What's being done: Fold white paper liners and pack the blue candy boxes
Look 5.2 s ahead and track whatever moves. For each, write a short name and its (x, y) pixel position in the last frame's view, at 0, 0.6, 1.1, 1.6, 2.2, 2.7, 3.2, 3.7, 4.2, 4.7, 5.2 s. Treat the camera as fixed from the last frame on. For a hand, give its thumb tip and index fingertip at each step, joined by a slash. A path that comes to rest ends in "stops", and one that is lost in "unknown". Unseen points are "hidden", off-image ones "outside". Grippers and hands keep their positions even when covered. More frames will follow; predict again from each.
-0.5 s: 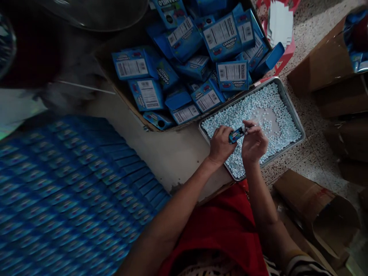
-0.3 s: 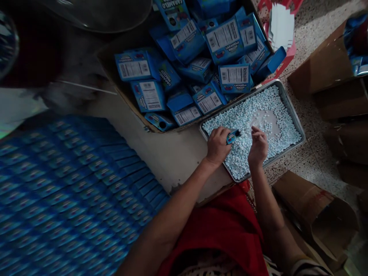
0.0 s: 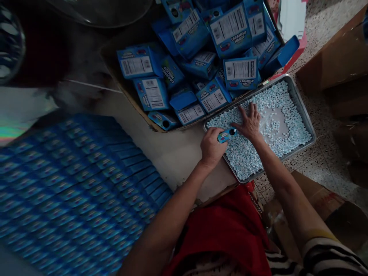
blue candy box: (227, 135) (240, 138) (242, 141) (238, 138) (234, 140) (238, 142) (234, 140) (230, 146) (238, 144) (232, 141) (149, 171)
left hand: (222, 139)/(224, 134) (233, 143)/(239, 135) (237, 144)/(243, 137) (232, 142)/(240, 135) (230, 142)/(235, 135) (235, 146)/(239, 140) (234, 144)/(235, 138) (228, 148)/(230, 141) (234, 147)/(237, 141) (235, 145)/(235, 137) (154, 174)/(143, 167)
right hand: (233, 122)/(241, 110) (272, 131)/(266, 133) (283, 130)/(265, 132) (261, 145)/(253, 140) (254, 134)/(255, 137) (268, 133)/(256, 139) (269, 139)/(261, 144) (243, 143)/(245, 139) (259, 138)/(258, 142) (258, 137)/(258, 133) (198, 164)/(196, 163)

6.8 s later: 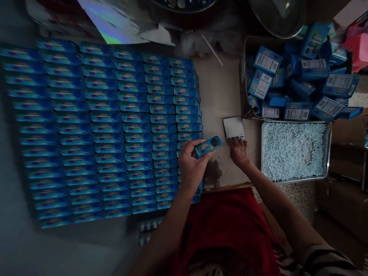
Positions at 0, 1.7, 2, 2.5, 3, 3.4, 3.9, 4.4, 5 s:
blue candy box: (208, 146) (233, 122) (233, 121) (233, 122) (236, 126) stops
left hand: (213, 149)/(206, 141) (235, 128)/(234, 120) (235, 128)/(234, 120) (233, 129)/(233, 120) (237, 131)/(237, 122) (223, 144)/(217, 137) (218, 150)/(213, 145) stops
right hand: (233, 147)/(227, 139) (279, 155)/(279, 155) (273, 147)/(272, 146) (257, 124)/(257, 122) (248, 125)/(248, 123) (245, 126)/(244, 126) (243, 127)/(244, 126) (243, 127)/(243, 126) (246, 125)/(239, 124)

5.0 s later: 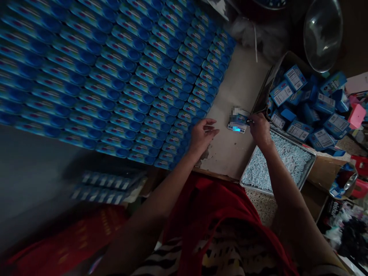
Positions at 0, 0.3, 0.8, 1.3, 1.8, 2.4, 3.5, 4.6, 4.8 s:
left hand: (219, 131)/(215, 123) (219, 130)/(215, 122) (225, 144)/(222, 137) (227, 135)/(224, 130) (217, 116)/(221, 125) (220, 132)/(215, 133) (216, 154)/(216, 152) (242, 131)/(245, 126) (246, 121)/(248, 118)
right hand: (253, 123)/(247, 120) (256, 126)/(252, 124) (262, 155)/(265, 150) (275, 155)/(275, 157) (268, 141)/(266, 145) (249, 122)/(248, 122) (262, 137)/(260, 136) (254, 123)/(253, 122) unknown

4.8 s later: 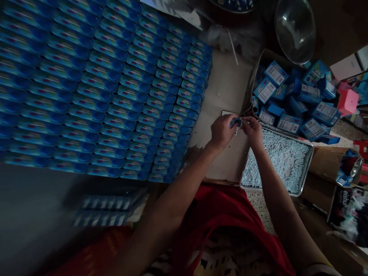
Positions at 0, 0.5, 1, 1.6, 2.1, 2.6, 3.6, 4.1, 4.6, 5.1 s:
blue candy box: (235, 123) (231, 122) (231, 122) (231, 122) (231, 122) (231, 122) (231, 122) (231, 122) (232, 123) (207, 103)
left hand: (234, 122)/(235, 118) (217, 111)/(220, 105) unknown

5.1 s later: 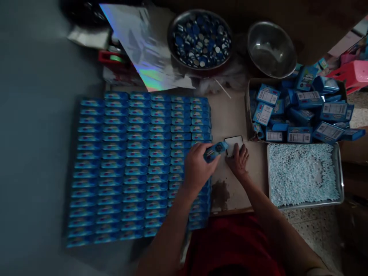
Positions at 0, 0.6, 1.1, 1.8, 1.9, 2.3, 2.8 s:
blue candy box: (216, 151) (206, 147) (229, 151) stops
small digital scale: (234, 146) (235, 106) stops
small round blue cap: hidden hidden hidden hidden hidden (205, 60) (235, 143)
left hand: (217, 153)/(214, 146) (209, 147)/(207, 140) (226, 157)/(229, 150) (226, 158)/(231, 149) (226, 156)/(231, 148) (226, 157)/(230, 146) (227, 155)/(230, 146)
right hand: (226, 157)/(236, 144) (233, 151)/(230, 149) (251, 97)/(247, 97) (201, 63)/(202, 63) (200, 64)/(204, 63) (198, 60)/(205, 60) (236, 146)/(233, 141)

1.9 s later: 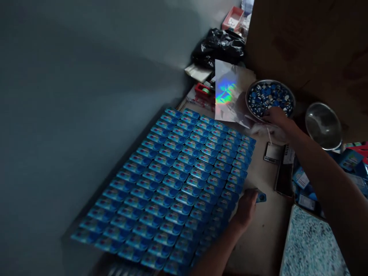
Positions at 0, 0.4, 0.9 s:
small round blue cap: hidden (273, 123) (268, 195)
right hand: (262, 118)/(264, 117) (269, 122)/(272, 122) (269, 199)/(267, 191)

